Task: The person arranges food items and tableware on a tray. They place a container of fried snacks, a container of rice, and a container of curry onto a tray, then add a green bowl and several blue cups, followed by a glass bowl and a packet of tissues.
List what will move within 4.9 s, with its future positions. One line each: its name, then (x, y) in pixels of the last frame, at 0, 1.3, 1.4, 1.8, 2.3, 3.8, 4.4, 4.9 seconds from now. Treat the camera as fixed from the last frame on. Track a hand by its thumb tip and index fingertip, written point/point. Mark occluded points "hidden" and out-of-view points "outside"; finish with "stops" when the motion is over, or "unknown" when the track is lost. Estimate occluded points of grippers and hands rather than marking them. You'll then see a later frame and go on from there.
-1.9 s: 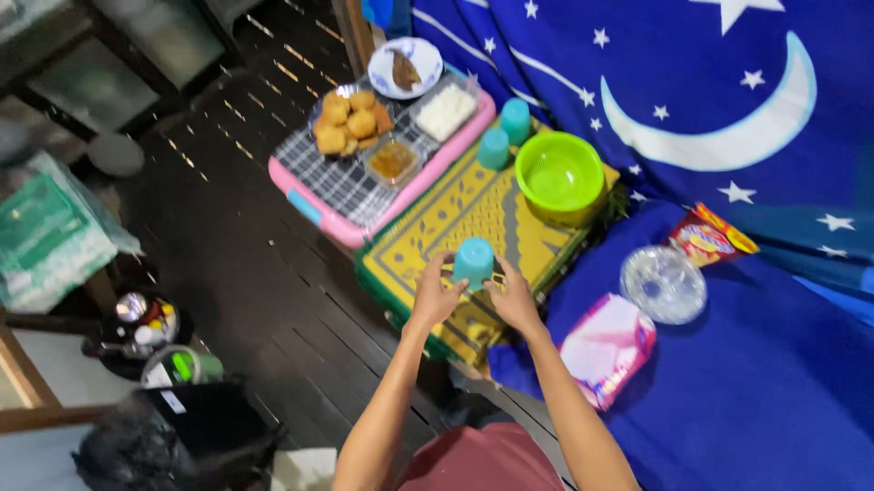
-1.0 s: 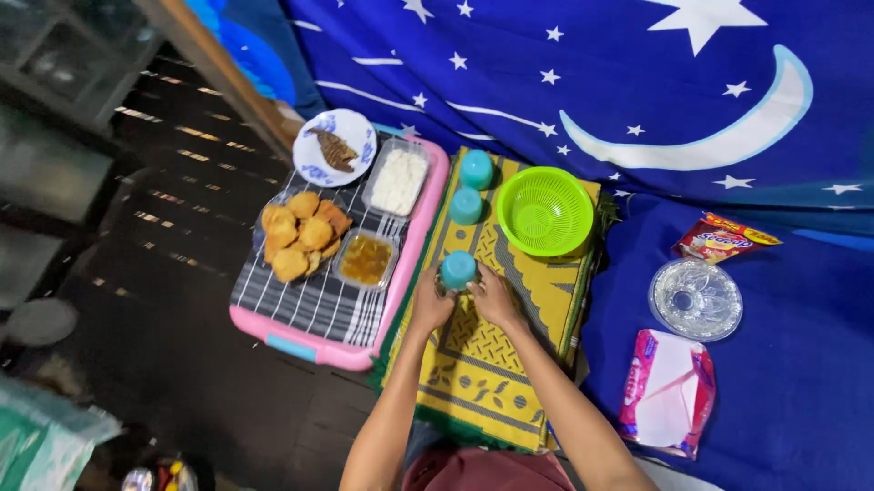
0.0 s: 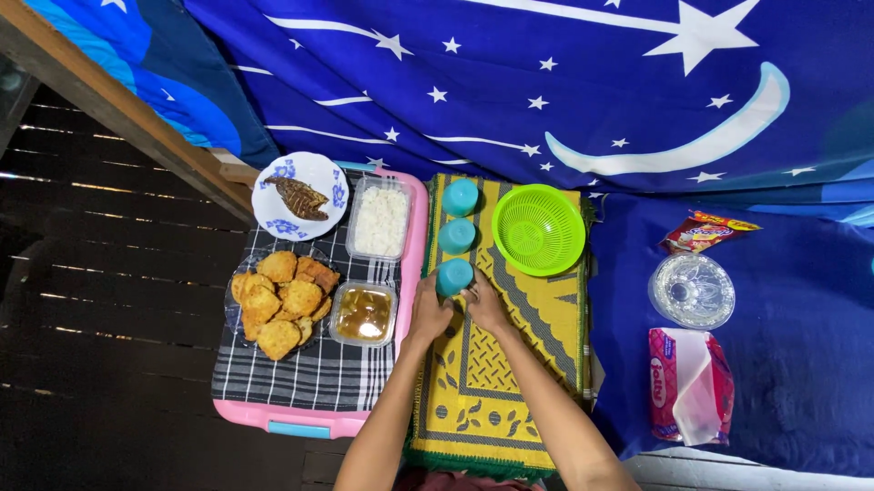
left hand: (448, 302)/(437, 269) (637, 360)/(641, 329) (675, 377)/(677, 346) (789, 431)/(790, 399) (843, 444)/(845, 416) outside outside outside
right hand: (463, 290)/(466, 264) (667, 362)/(679, 341) (705, 384)/(714, 365) (843, 472)/(848, 455) outside outside outside outside

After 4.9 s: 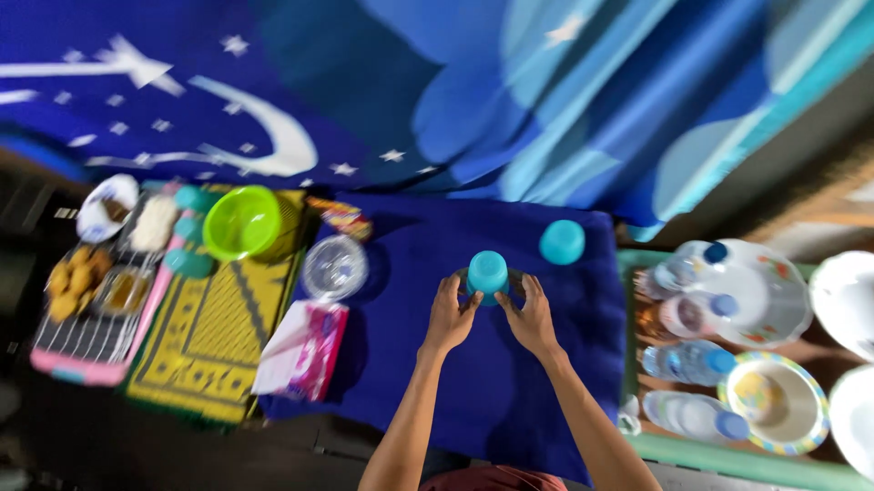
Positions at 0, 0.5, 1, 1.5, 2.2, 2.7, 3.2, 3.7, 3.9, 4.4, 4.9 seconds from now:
teal plastic cup: (486, 276) (345, 307) (211, 374) (166, 367) (174, 331) (176, 312) (180, 307) stops
left hand: (485, 291)/(469, 272) (333, 333)/(319, 313) (192, 402)/(174, 386) (146, 390)/(130, 381) (145, 346)/(134, 336) (150, 323)/(145, 310) (149, 318)/(150, 305) (125, 308)/(121, 290) (123, 300)/(116, 280) (208, 328)/(213, 304) (326, 386)/(338, 361)
right hand: (494, 292)/(506, 273) (350, 325)/(358, 299) (214, 392)/(210, 365) (171, 379)/(167, 354) (179, 340)/(188, 319) (172, 322)/(179, 303) (173, 319)/(180, 298) (193, 311)/(208, 298) (191, 301)/(209, 287) (240, 329)/(256, 310) (370, 408)/(378, 385)

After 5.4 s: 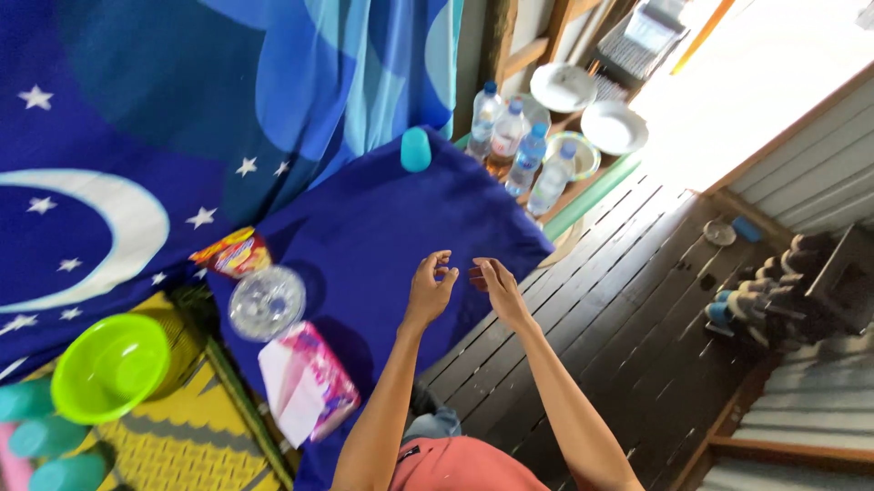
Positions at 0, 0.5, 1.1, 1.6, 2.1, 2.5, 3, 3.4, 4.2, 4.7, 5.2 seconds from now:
teal plastic cup: (415, 150) (415, 150) (415, 150) (438, 131) (422, 135) (373, 193) (292, 392) outside outside outside outside
left hand: (455, 270)/(448, 252) (439, 212)/(430, 199) (437, 158)/(420, 143) (448, 144)/(424, 128) (435, 143)/(413, 136) (391, 203)/(361, 199) (314, 407)/(274, 421) outside outside outside outside
right hand: (485, 263)/(474, 264) (467, 203)/(461, 203) (455, 147)/(454, 125) (452, 130)/(450, 114) (438, 131)/(433, 116) (392, 184)/(381, 177) (311, 382)/(287, 364) outside/(244, 484) outside outside outside

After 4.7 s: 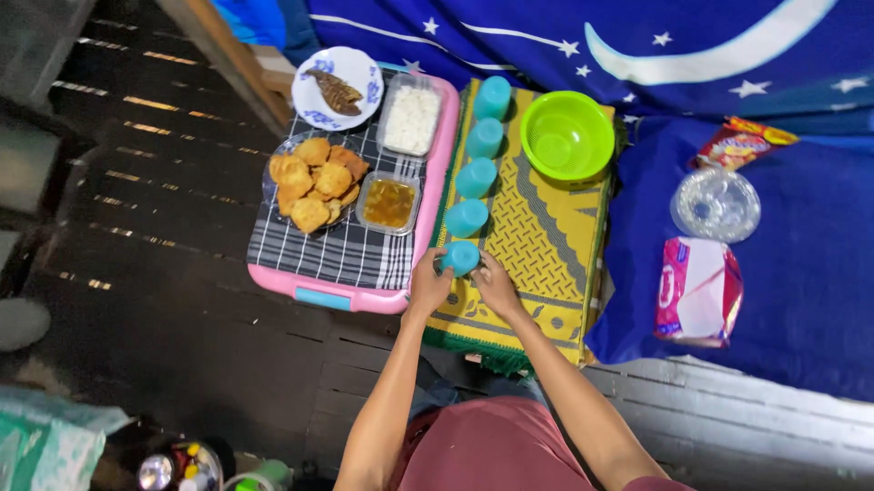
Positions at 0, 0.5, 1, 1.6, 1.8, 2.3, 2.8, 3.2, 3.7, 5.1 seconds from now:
teal plastic cup: (492, 98) (492, 98) (492, 98) (492, 98) (493, 100) (495, 93) (492, 85) (492, 88) (497, 81) (479, 229)
left hand: (450, 268)/(445, 250) (444, 271)/(442, 248) (465, 196)/(461, 178) (483, 111)/(473, 86) (486, 117)/(480, 88) (490, 107)/(485, 75) (501, 102)/(487, 72) (497, 99)/(486, 66) (500, 93)/(491, 56) (465, 243)/(462, 212)
right hand: (473, 271)/(475, 250) (479, 279)/(488, 256) (514, 202)/(519, 184) (512, 105)/(514, 75) (504, 113)/(510, 83) (504, 102)/(510, 78) (501, 98)/(506, 75) (507, 115)/(510, 79) (507, 108)/(510, 74) (492, 251)/(503, 214)

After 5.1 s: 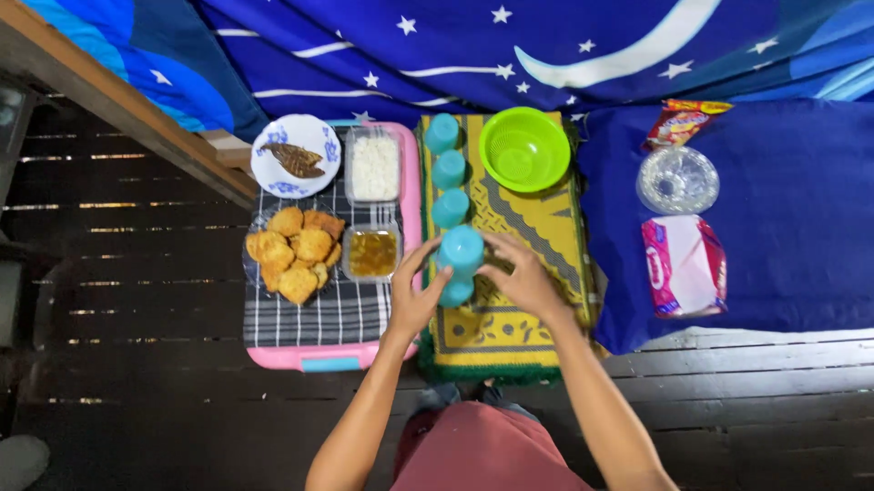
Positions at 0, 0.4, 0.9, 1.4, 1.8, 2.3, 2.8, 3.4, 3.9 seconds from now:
teal plastic cup: (460, 252) (475, 327) (470, 339) (463, 339) (469, 328) stops
left hand: (450, 270)/(439, 240) (471, 347)/(462, 319) (470, 367)/(459, 334) (458, 369)/(444, 333) (482, 354)/(479, 325) (559, 339)/(560, 318) (673, 314)/(678, 296) (766, 265)/(772, 245) (719, 201)/(719, 182)
right hand: (478, 270)/(479, 232) (496, 340)/(489, 307) (486, 351)/(484, 320) (481, 353)/(487, 322) (511, 334)/(507, 325) (597, 337)/(583, 336) (712, 326)/(696, 322) (807, 288)/(786, 285) (777, 213)/(756, 214)

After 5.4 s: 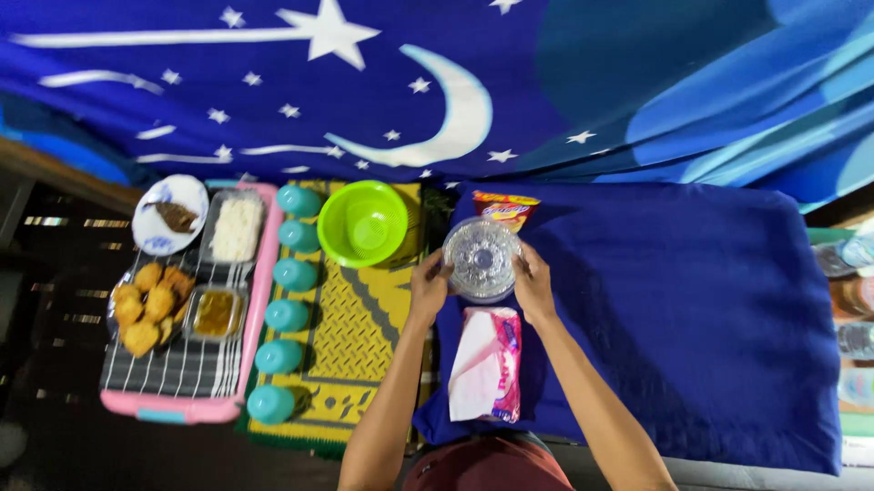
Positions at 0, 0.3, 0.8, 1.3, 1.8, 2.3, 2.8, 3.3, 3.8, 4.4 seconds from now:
clear glass bowl: (482, 259) (439, 267) (375, 311) (370, 303) (373, 297) (371, 296) (364, 297) stops
pink tissue packet: (486, 364) (486, 364) (486, 364) (486, 364) (486, 364) (486, 364) (486, 364) (486, 364) (502, 336) (516, 338)
left hand: (451, 264)/(448, 251) (405, 278)/(403, 264) (338, 316)/(338, 303) (331, 310)/(331, 299) (335, 303)/(332, 290) (335, 306)/(323, 288) (381, 302)/(373, 275) (456, 313)/(452, 293) (483, 305)/(486, 293) (463, 322)/(477, 336)
right hand: (513, 256)/(513, 241) (467, 263)/(467, 248) (393, 308)/(396, 292) (388, 298)/(398, 286) (389, 293)/(398, 283) (393, 294)/(401, 287) (432, 294)/(441, 282) (511, 299)/(515, 288) (537, 311)/(542, 299) (554, 293)/(553, 291)

